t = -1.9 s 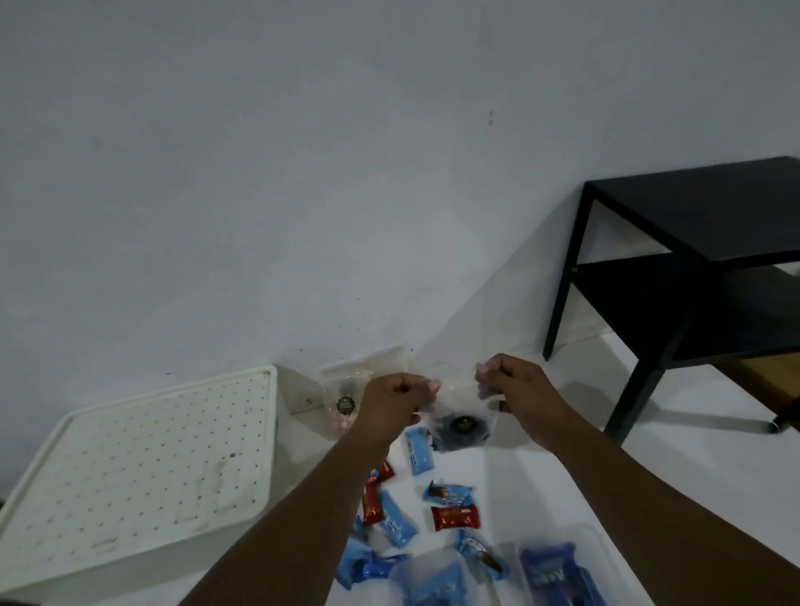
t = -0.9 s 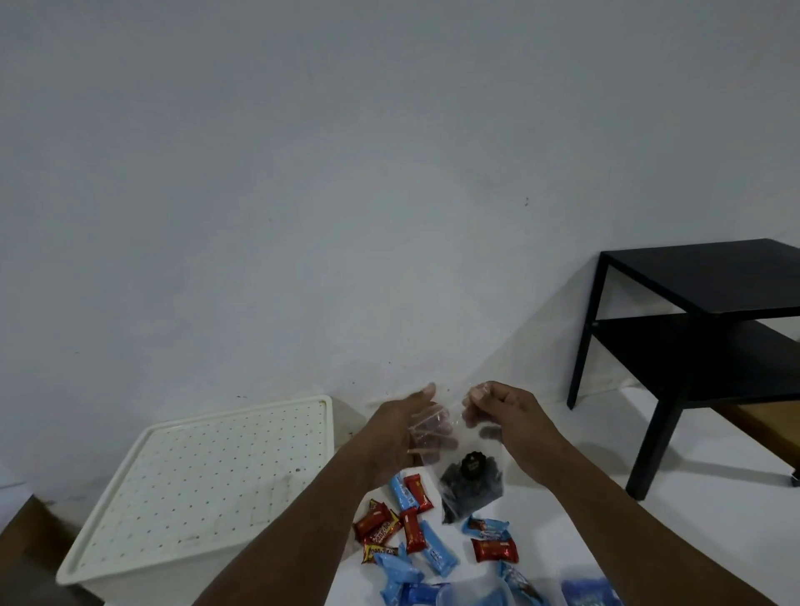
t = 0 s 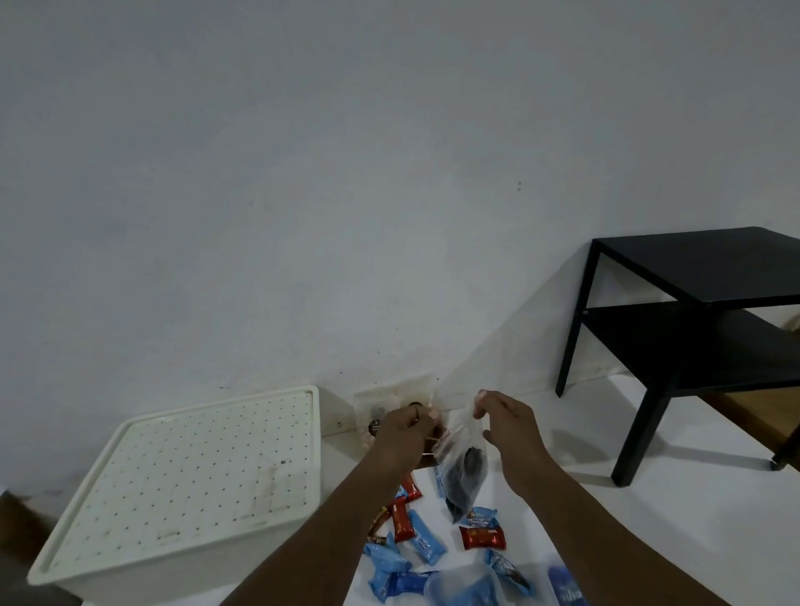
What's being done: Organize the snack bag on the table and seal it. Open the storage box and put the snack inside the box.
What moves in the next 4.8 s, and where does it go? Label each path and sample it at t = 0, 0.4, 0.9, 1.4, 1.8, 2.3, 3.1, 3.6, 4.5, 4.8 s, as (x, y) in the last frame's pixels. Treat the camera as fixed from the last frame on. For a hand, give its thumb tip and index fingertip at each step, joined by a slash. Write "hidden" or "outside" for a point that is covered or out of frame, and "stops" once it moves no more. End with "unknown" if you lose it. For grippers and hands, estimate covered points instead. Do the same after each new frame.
clear bag of dark snacks: (464, 467) (455, 453) (422, 427) (424, 434) stops
white perforated box lid: (194, 477) (194, 477) (194, 477) (194, 477) (194, 477) (194, 477) (215, 474) (209, 474) outside outside
left hand: (436, 411)/(447, 428) (434, 454)/(438, 433) (404, 416)/(402, 403) (391, 428)/(388, 415) (347, 454)/(331, 426) (236, 536)/(216, 507) (160, 490)/(129, 471) (150, 495)/(125, 474) outside outside
right hand: (478, 406)/(475, 421) (464, 386)/(457, 396) (428, 382)/(424, 382) (433, 387)/(427, 385) (380, 428)/(375, 426) (293, 476)/(292, 473) (271, 452)/(296, 431) (275, 454)/(296, 433) (276, 592)/(297, 552) outside

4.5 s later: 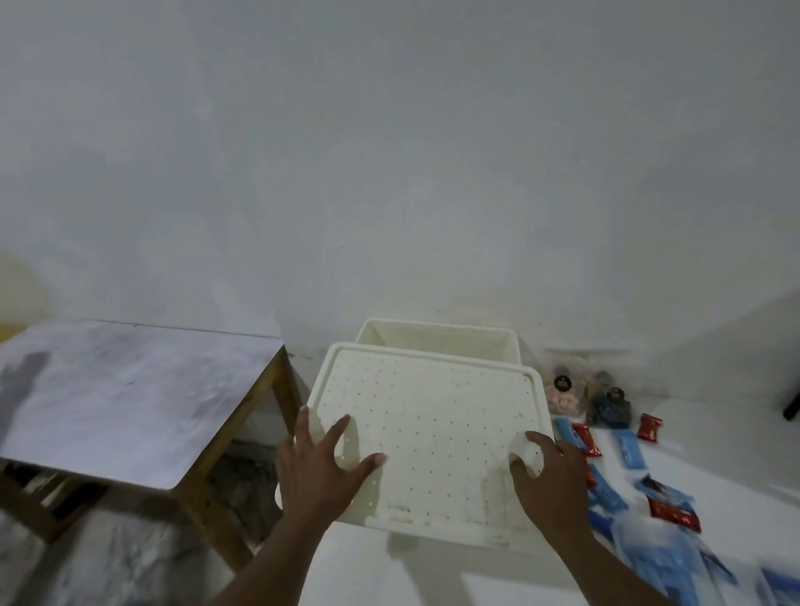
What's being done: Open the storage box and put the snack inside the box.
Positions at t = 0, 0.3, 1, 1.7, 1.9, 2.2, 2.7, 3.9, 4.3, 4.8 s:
clear bag of dark snacks: (611, 404) (611, 404) (611, 404) (611, 404) (611, 404) (607, 403) (614, 392) (474, 372) (482, 369) (482, 369)
clear bag of pink snacks: (562, 392) (562, 392) (562, 392) (562, 392) (562, 392) (565, 387) (569, 377) (447, 366) stops
clear bag of pale yellow snacks: hidden hidden hidden hidden hidden hidden hidden (551, 361) (558, 369) (565, 378)
white perforated box lid: (422, 440) (432, 548) outside (489, 578) stops
left hand: (382, 454)/(346, 417) (379, 584)/(339, 530) outside/(356, 593) (579, 423)/(576, 409) (591, 410)/(584, 401) (575, 392)/(573, 388) (562, 369)/(572, 366) (435, 369)/(444, 358) (488, 335)/(490, 333) (571, 387)/(569, 378)
right hand: (512, 460)/(528, 440) (524, 587)/(538, 557) outside (622, 418)/(624, 406) (638, 407)/(635, 399) (626, 401)/(619, 390) (627, 377)/(622, 370) (482, 363)/(481, 359) (530, 333)/(520, 328) (615, 387)/(609, 377)

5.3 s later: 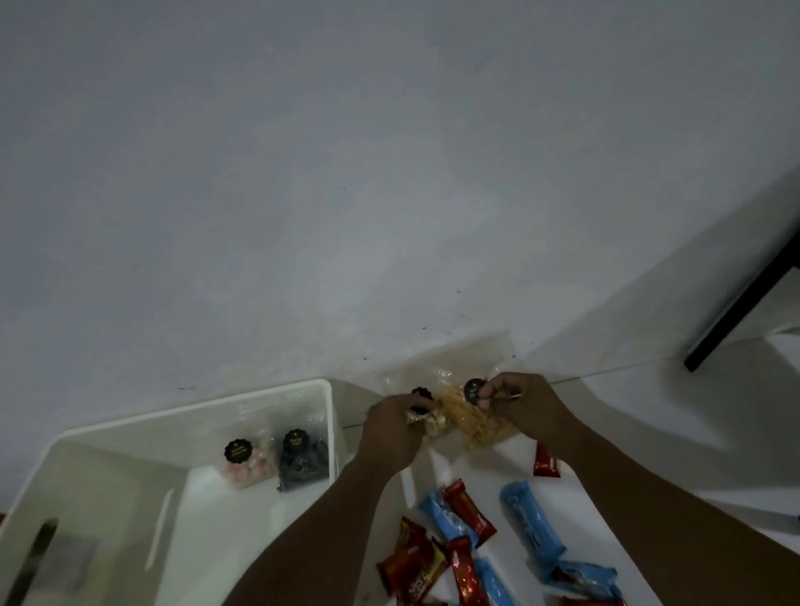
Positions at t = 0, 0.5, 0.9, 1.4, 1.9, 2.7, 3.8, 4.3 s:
clear bag of pale yellow snacks: (428, 411) (204, 444) (221, 508) (237, 495) (221, 510) stops
clear bag of orange snacks: (478, 409) (265, 416) (284, 492) (291, 502) stops
clear tub of light blue packets: outside outside outside outside outside outside (471, 555) (82, 563)
clear tub of dark blue packets: outside outside outside outside outside outside (478, 556) (152, 591)
left hand: (424, 428)/(437, 410) (168, 480)/(181, 451) (187, 531)/(204, 509) (194, 532)/(207, 505) outside outside outside outside
right hand: (485, 410)/(486, 401) (248, 434)/(242, 424) (264, 507)/(252, 500) (246, 505)/(262, 497) outside outside outside outside/(51, 577)

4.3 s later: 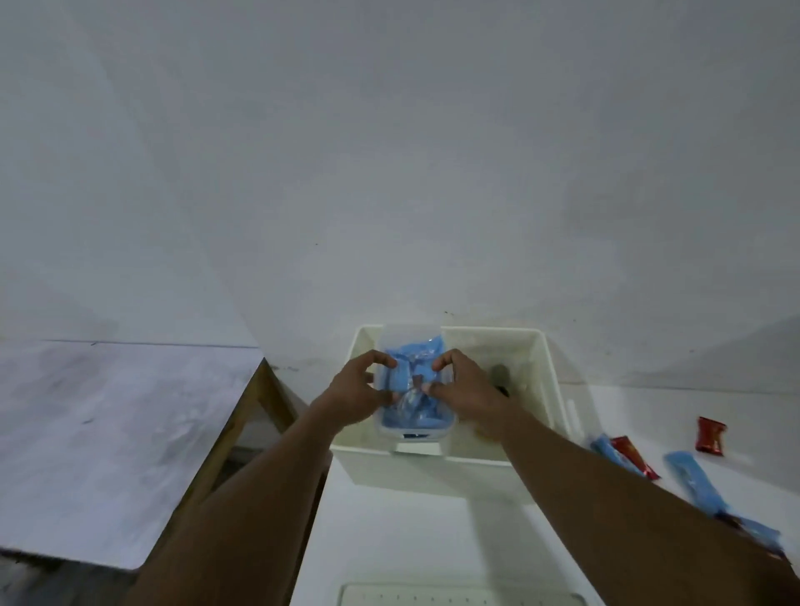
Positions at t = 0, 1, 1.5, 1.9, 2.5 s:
clear tub of light blue packets: (414, 385) (384, 394) stops
clear tub of dark blue packets: (416, 430) (403, 423) stops
bunch of red and blue candy packets: hidden hidden (641, 513) (588, 503) (603, 508)
left hand: (403, 400)/(397, 372) (437, 389)/(423, 363) (677, 478)/(669, 463) (674, 530)/(633, 464) (665, 487)/(654, 478)
right hand: (423, 385)/(434, 372) (475, 383)/(469, 375) (708, 509)/(714, 475) (695, 541)/(689, 484) (722, 486)/(719, 483)

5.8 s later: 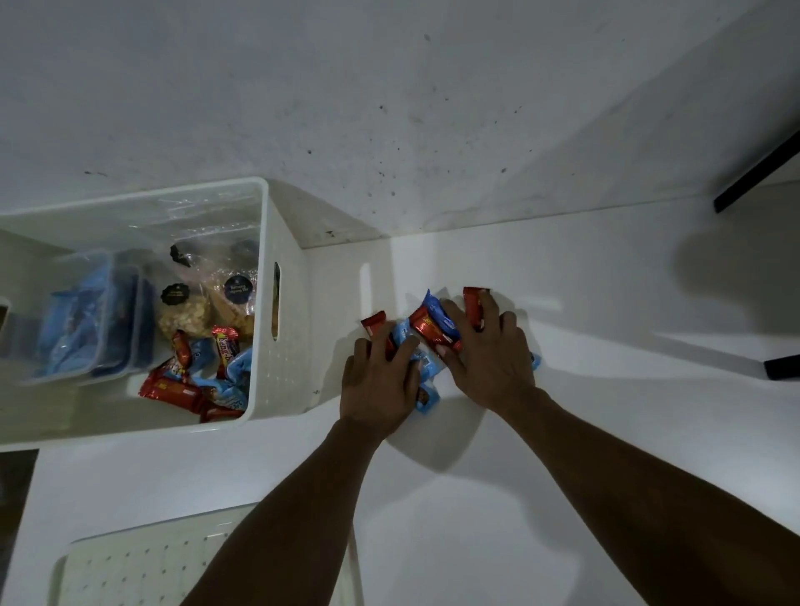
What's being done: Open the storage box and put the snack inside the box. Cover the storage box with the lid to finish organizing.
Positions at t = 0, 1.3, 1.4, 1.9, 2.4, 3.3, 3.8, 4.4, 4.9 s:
white perforated box lid: (162, 565) (162, 565) (162, 565) (162, 565) (162, 565) (162, 565) outside outside (58, 350)
small red candy packet: (475, 304) (469, 335) hidden hidden hidden hidden hidden hidden hidden
blue printed candy packet: (534, 361) (516, 369) (526, 378) (360, 350) hidden hidden hidden hidden hidden
light blue candy packet: (406, 337) (368, 363) (373, 363) (225, 264) hidden hidden hidden hidden hidden
red candy packet: (429, 327) (431, 355) (438, 357) hidden hidden hidden hidden hidden hidden
dark blue candy packet: (441, 316) (435, 331) (444, 332) (333, 207) hidden hidden hidden hidden hidden
left hand: (417, 364)/(407, 336) (389, 380)/(385, 358) (395, 379)/(392, 352) (243, 271)/(236, 239) (114, 346)/(123, 319) outside outside outside outside
right hand: (442, 346)/(455, 301) (449, 366)/(437, 343) (450, 364)/(443, 348) (326, 194)/(323, 191) (160, 338)/(141, 322) (215, 602)/outside outside outside (200, 374)/(206, 347)

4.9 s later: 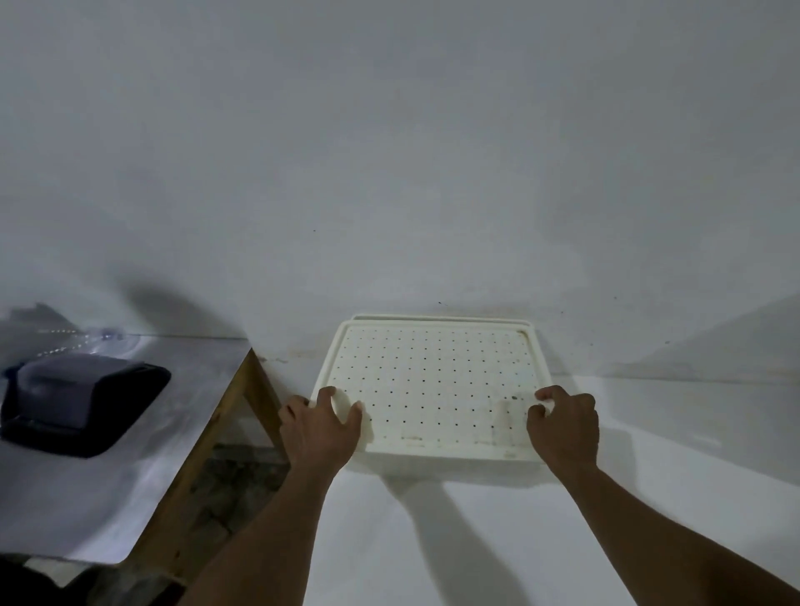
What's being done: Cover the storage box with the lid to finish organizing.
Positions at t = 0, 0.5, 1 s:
left hand: (358, 402)/(331, 393) (376, 389)/(350, 377) (436, 422)/(411, 389)
right hand: (542, 411)/(540, 398) (552, 410)/(544, 387) (508, 425)/(508, 403)

